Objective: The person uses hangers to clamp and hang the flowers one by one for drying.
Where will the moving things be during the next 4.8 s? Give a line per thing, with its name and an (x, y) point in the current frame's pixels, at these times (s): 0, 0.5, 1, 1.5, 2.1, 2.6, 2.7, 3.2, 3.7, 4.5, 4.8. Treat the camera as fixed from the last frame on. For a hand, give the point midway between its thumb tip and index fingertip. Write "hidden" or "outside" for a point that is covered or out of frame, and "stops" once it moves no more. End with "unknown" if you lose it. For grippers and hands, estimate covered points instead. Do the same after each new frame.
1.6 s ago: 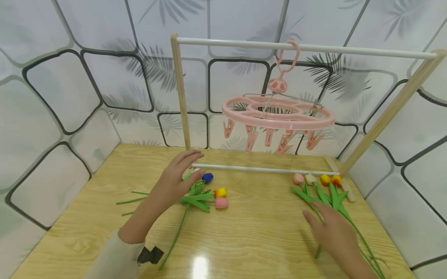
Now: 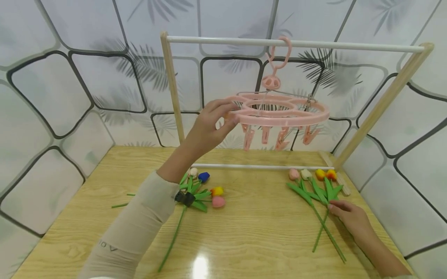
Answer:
white artificial tulip: (328, 206) (328, 207) (328, 207) (329, 206) (332, 203) (335, 196) (336, 193) (333, 187) (310, 191) (272, 193) (262, 193)
left hand: (238, 114) (240, 119) (240, 120) (241, 120) (242, 120) (241, 120) (241, 120) (241, 120) (236, 119) (237, 166) (244, 183)
right hand: (328, 202) (325, 203) (326, 204) (328, 203) (332, 200) (335, 194) (336, 192) (333, 186) (308, 187) (272, 193) (263, 193)

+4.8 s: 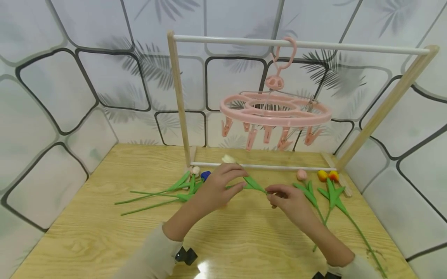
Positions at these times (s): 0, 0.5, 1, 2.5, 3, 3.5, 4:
white artificial tulip: (266, 191) (256, 191) (251, 193) (236, 167) (241, 171) (251, 171) (287, 160)
left hand: (248, 182) (252, 193) (251, 195) (236, 166) (240, 168) (241, 165) (267, 154)
right hand: (265, 193) (257, 194) (251, 195) (258, 171) (242, 175) (251, 167) (290, 152)

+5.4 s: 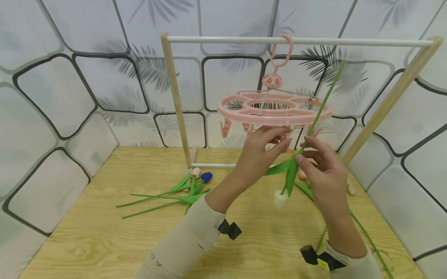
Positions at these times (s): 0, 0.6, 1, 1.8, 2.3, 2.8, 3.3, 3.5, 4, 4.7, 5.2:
left hand: (291, 137) (283, 135) (281, 134) (281, 138) (281, 140) (281, 140) (269, 141) (261, 133) (255, 118) (257, 123) (258, 122)
right hand: (301, 147) (295, 148) (293, 148) (292, 150) (293, 149) (293, 148) (294, 148) (295, 147) (300, 145) (338, 166) (346, 185)

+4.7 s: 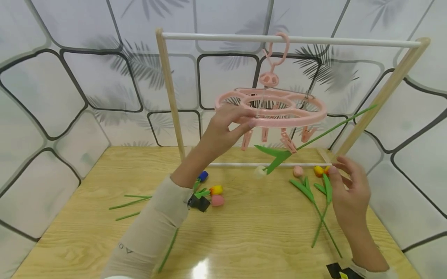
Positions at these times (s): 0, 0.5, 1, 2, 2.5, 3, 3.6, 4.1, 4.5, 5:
red and yellow artificial tulip: (328, 202) (328, 202) (328, 202) (328, 204) (333, 204) (337, 201) (341, 196) (315, 201) (290, 205) (267, 209)
left hand: (254, 121) (256, 120) (254, 120) (255, 120) (257, 120) (255, 121) (256, 121) (253, 121) (246, 124) (236, 173)
right hand: (333, 163) (340, 182) (330, 194) (323, 199) (327, 201) (332, 198) (333, 191) (311, 193) (285, 201) (262, 206)

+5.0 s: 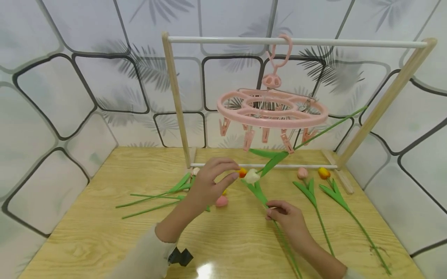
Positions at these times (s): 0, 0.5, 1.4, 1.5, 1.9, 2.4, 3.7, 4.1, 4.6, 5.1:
red and yellow artificial tulip: (269, 208) (247, 207) (235, 201) (235, 200) (233, 194) (231, 186) (238, 185) (240, 184) (247, 180) (245, 181)
left hand: (239, 174) (236, 198) (232, 201) (232, 200) (231, 197) (232, 188) (240, 188) stops
right hand: (266, 207) (244, 207) (234, 201) (235, 199) (237, 190) (245, 181) (241, 181) (241, 182) (248, 176) (248, 175)

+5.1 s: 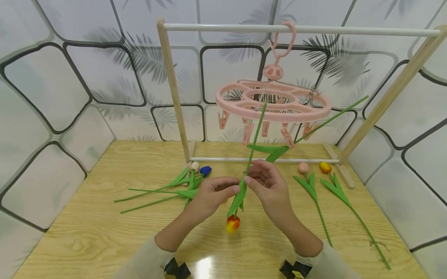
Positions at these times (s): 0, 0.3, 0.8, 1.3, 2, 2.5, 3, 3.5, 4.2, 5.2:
pink round clip hanger: (273, 100) (273, 100) (273, 100) (274, 100) (274, 100) (271, 101) (260, 100) (263, 104) stops
red and yellow artificial tulip: (245, 177) (246, 177) (260, 168) (278, 161) (287, 157) (289, 158) (298, 156) (302, 155) (300, 155) (302, 151)
left hand: (241, 185) (242, 185) (236, 168) (260, 122) (280, 116) (264, 115) (235, 102) (227, 107) (221, 109) (239, 140)
right hand: (248, 171) (249, 171) (264, 162) (279, 156) (289, 152) (291, 153) (299, 151) (305, 148) (304, 147) (305, 143)

